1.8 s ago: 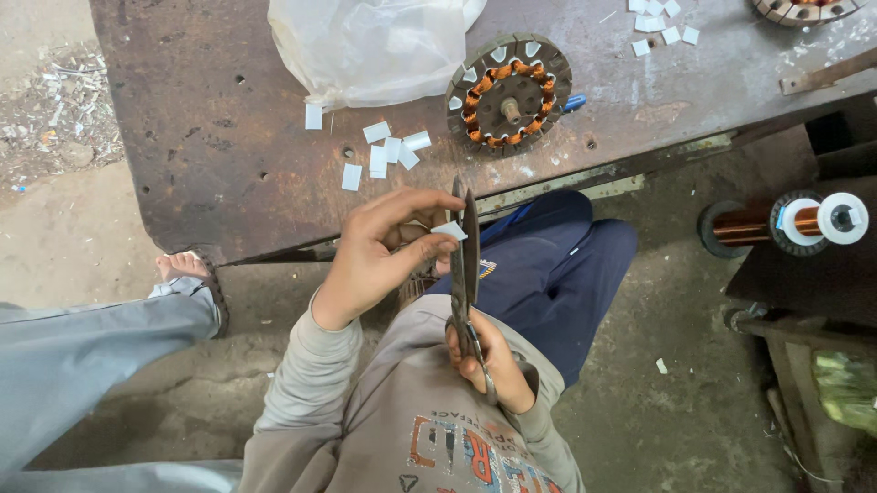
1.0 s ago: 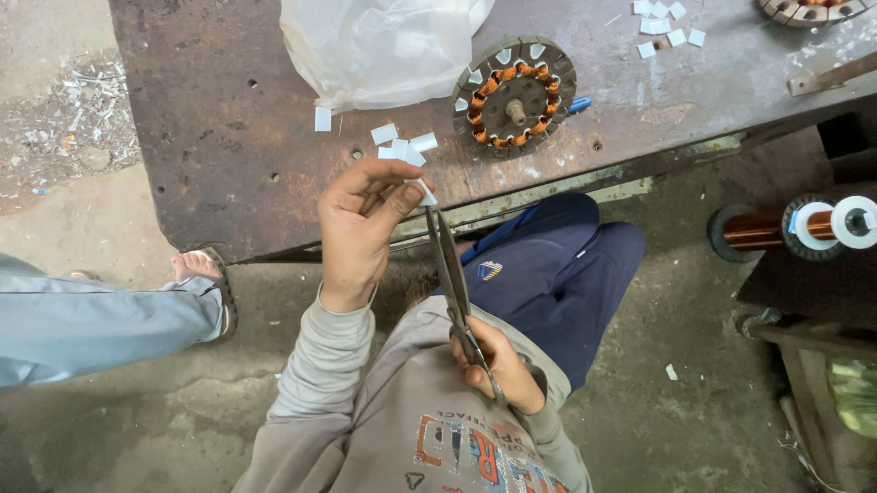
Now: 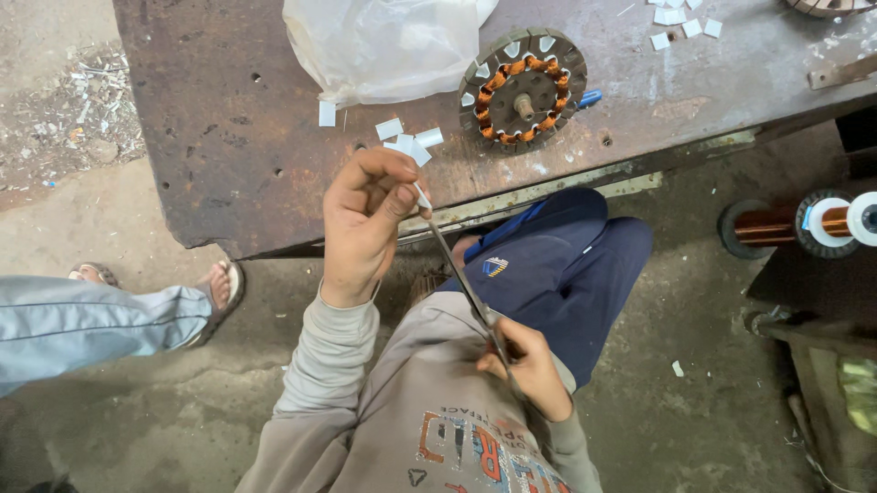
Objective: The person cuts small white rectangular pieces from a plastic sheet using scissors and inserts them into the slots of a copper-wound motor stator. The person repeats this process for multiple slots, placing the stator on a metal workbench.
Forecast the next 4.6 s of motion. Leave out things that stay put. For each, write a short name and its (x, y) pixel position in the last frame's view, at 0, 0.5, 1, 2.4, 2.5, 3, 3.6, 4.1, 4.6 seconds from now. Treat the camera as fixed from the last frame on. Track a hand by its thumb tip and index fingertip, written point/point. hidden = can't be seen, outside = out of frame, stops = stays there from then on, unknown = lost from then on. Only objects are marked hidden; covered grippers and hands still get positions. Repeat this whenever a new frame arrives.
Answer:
large metal scissors: (476, 301) (491, 330) (498, 332) stops
copper-wound motor stator: (522, 92) (522, 92) (522, 92) (516, 78) (523, 83) (530, 148) (502, 132) (495, 141) (499, 155)
small white plastic piece: (422, 197) (493, 239) (521, 250) (572, 57) (572, 56) (546, 92) (516, 135) (510, 149) (511, 140)
left hand: (409, 192)/(405, 175) (482, 244)/(486, 231) (507, 258)/(512, 247) (575, 1)/(558, 1) (556, 14)/(548, 21) (535, 142)/(540, 128) (515, 154)/(495, 104) (507, 159)/(495, 117) (511, 163)/(495, 131)
right hand: (474, 367)/(494, 346) (531, 363)/(530, 332) (527, 264)/(528, 250) (570, 64)/(580, 61) (570, 60)/(580, 57) (556, 157)/(566, 148) (529, 149)/(559, 93) (518, 149)/(534, 116) (532, 160)/(531, 124)

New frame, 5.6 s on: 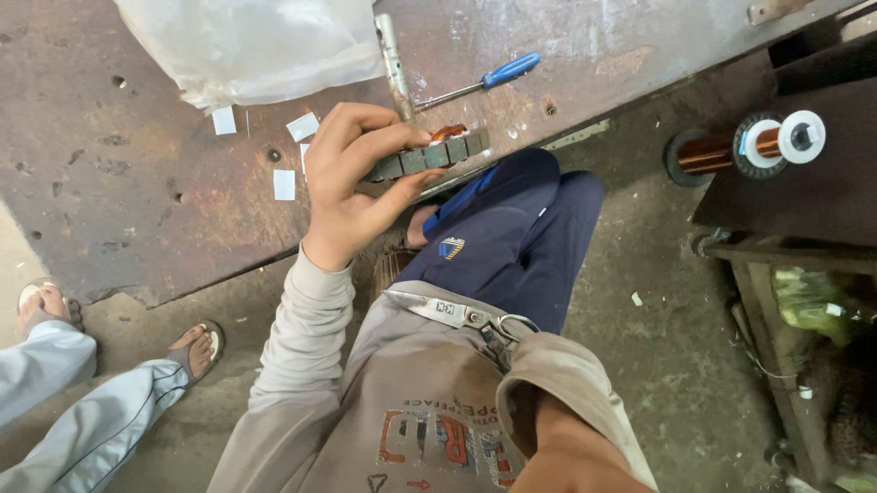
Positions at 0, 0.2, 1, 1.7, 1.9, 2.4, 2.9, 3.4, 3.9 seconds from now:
large metal scissors: (469, 316) (469, 316) (469, 316) (469, 316) (469, 316) (486, 323) (492, 318) (421, 259) (395, 243)
copper-wound motor stator: (422, 156) (427, 149) (463, 104) (401, 91) stops
small white plastic piece: hidden hidden hidden hidden hidden hidden (321, 188) (295, 181) (346, 205)
left hand: (433, 172)/(417, 132) (442, 164)/(420, 125) (457, 109)/(452, 73) (374, 114)/(360, 87) (361, 162)/(350, 131) (380, 212)/(360, 179) (328, 196)/(320, 174) (305, 184)/(301, 172) (354, 216)/(336, 186)
right hand: outside outside (706, 477)/(623, 451) (522, 358)/(523, 336) (520, 367)/(517, 335) (533, 357)/(527, 336) (509, 355)/(518, 337) (414, 319)/(417, 295) (379, 303)/(404, 274)

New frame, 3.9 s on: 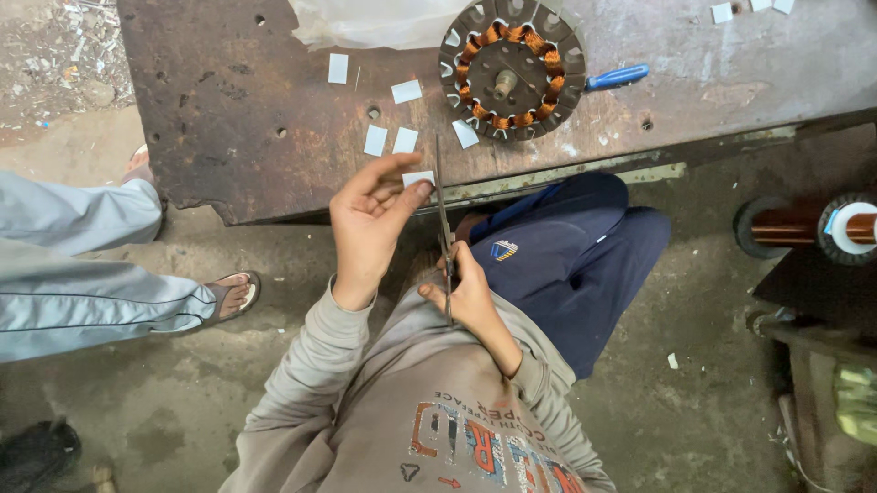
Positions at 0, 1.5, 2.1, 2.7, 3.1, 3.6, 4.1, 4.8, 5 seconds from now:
large metal scissors: (445, 233) (456, 236) (459, 236) (459, 230) (463, 232) (451, 264) (443, 260) (454, 273) (452, 273)
small white plastic piece: (418, 179) (442, 207) (424, 196) (413, 189) (417, 192) (390, 180) (407, 172) (450, 211) (454, 218)
left hand: (423, 191)/(413, 159) (442, 210)/(444, 197) (427, 209)/(418, 175) (426, 200)/(425, 180) (411, 196)/(413, 185) (403, 185)/(403, 170) (408, 177)/(406, 142) (439, 218)/(444, 200) (442, 227)/(445, 208)
right hand: (417, 286)/(447, 265) (428, 262)/(444, 254) (427, 264)/(442, 258) (429, 266)/(446, 262) (429, 265)/(446, 262) (427, 298)/(442, 292) (425, 299)/(444, 295) (423, 304)/(454, 315) (425, 298)/(449, 310)

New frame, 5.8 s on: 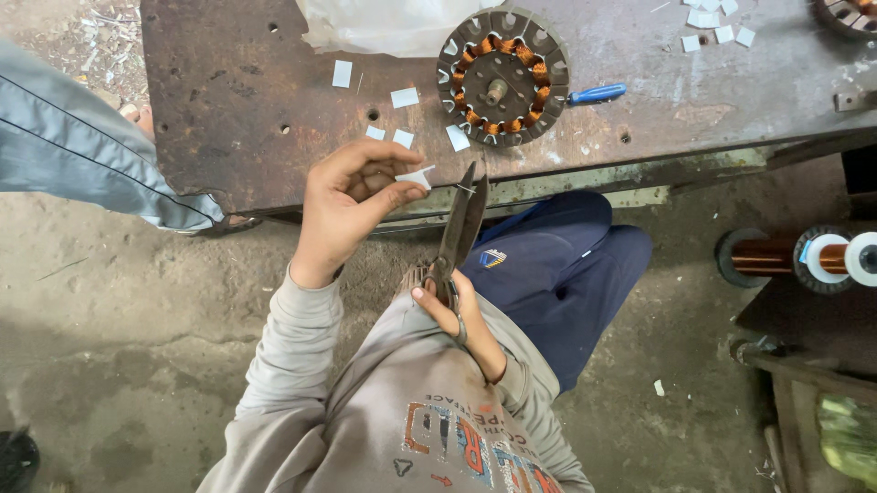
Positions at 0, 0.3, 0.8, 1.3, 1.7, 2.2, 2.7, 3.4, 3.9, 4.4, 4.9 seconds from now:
large metal scissors: (452, 253) (441, 258) (439, 267) (441, 272) (444, 269) (502, 343) (498, 333) stops
copper-wound motor stator: (502, 78) (502, 78) (502, 78) (502, 78) (502, 78) (502, 78) (502, 78) (502, 78) (502, 78) (502, 78) (534, 85)
small white plastic piece: (415, 178) (426, 182) (433, 197) (435, 205) (409, 173) (444, 194) (511, 226) (518, 251) (504, 245) (526, 209) (546, 94)
left hand: (407, 189)/(407, 162) (414, 183)/(417, 167) (426, 201)/(430, 178) (428, 208)/(429, 190) (405, 180)/(405, 155) (434, 201)/(435, 186) (496, 235)/(502, 219) (507, 253)/(512, 249) (499, 248)/(483, 245) (464, 130)/(464, 101) (521, 82)/(529, 14)
right hand: (415, 291)/(430, 292) (410, 299)/(428, 300) (411, 303)/(436, 308) (424, 302)/(439, 309) (427, 297)/(448, 305) (530, 376)/(538, 357) (523, 234)/(527, 225) (530, 250)/(528, 242) (503, 252)/(507, 238) (526, 218)/(537, 210) (545, 99)/(556, 100)

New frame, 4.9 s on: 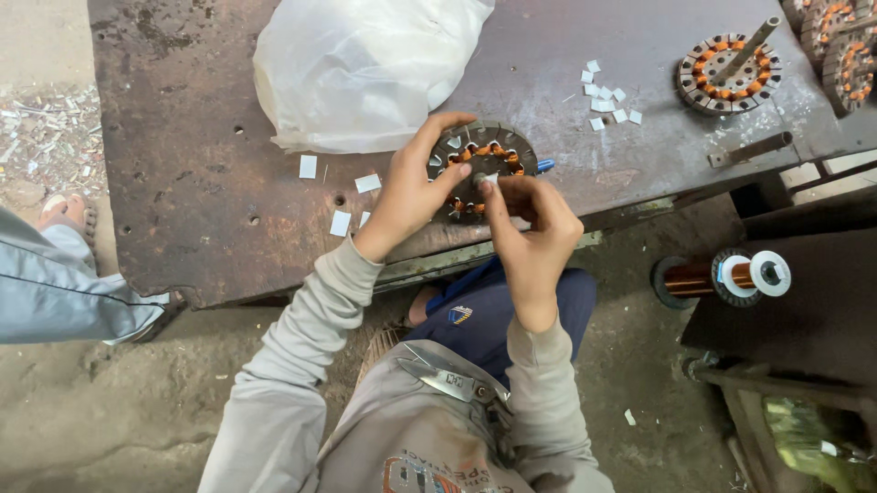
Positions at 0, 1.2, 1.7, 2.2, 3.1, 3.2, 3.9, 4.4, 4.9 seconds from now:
copper-wound motor stator: (480, 173) (500, 196) (496, 200) (497, 219) (493, 244) (493, 244) (485, 235) (480, 165) (435, 159)
small white plastic piece: (491, 179) hidden (505, 197) (502, 229) (505, 248) (506, 252) hidden hidden hidden
small white plastic piece: (419, 214) (419, 214) (419, 214) (419, 214) (419, 214) (419, 214) (419, 214) (419, 214) (401, 204)
left hand: (468, 169)/(468, 118) (474, 216)/(501, 175) (499, 222)/(488, 172) (493, 231)/(496, 198) (491, 270)/(494, 234) (490, 275)/(496, 238) (476, 248)/(485, 216) (394, 184)/(392, 164) (403, 204)/(403, 186)
right hand: (490, 184)/(499, 184) (515, 202)/(524, 196) (517, 209)/(545, 182) (499, 244)/(523, 198) (500, 260)/(516, 235) (501, 265)/(518, 240) (487, 237)/(503, 213) (490, 125)/(491, 100) (489, 414)/(496, 394)

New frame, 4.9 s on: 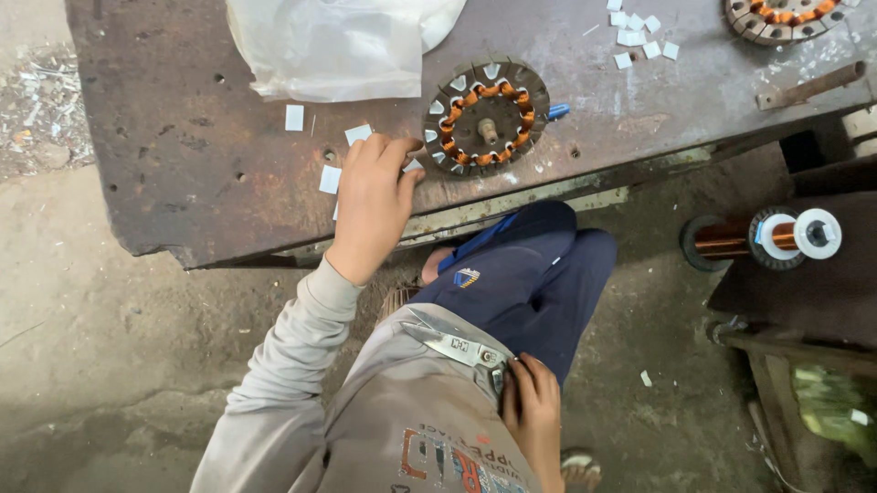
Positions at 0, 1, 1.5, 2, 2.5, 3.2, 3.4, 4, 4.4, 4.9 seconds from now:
large metal scissors: (480, 355) (492, 362) (502, 345) (423, 277) (428, 268) (428, 269) (426, 268) (424, 256) (431, 262) (421, 256)
small white plastic piece: (414, 167) (427, 168) (429, 164) (398, 209) (407, 216) (420, 219) (419, 218) (411, 228) (408, 227) (396, 204)
left hand: (415, 166)/(415, 146) (424, 175)/(428, 150) (425, 171)/(428, 146) (396, 215)/(394, 196) (407, 227)/(405, 209) (410, 230)/(409, 217) (408, 230)/(407, 217) (411, 240)/(410, 224) (415, 237)/(406, 218) (393, 210)/(385, 199)
right hand: (508, 378)/(515, 359) (527, 424)/(526, 378) (505, 417)/(513, 368) (406, 335)/(425, 303) (403, 295)/(419, 282) (414, 288)/(427, 282) (422, 292)/(431, 288) (406, 278)/(418, 260) (404, 277)/(412, 252) (397, 302)/(419, 297)

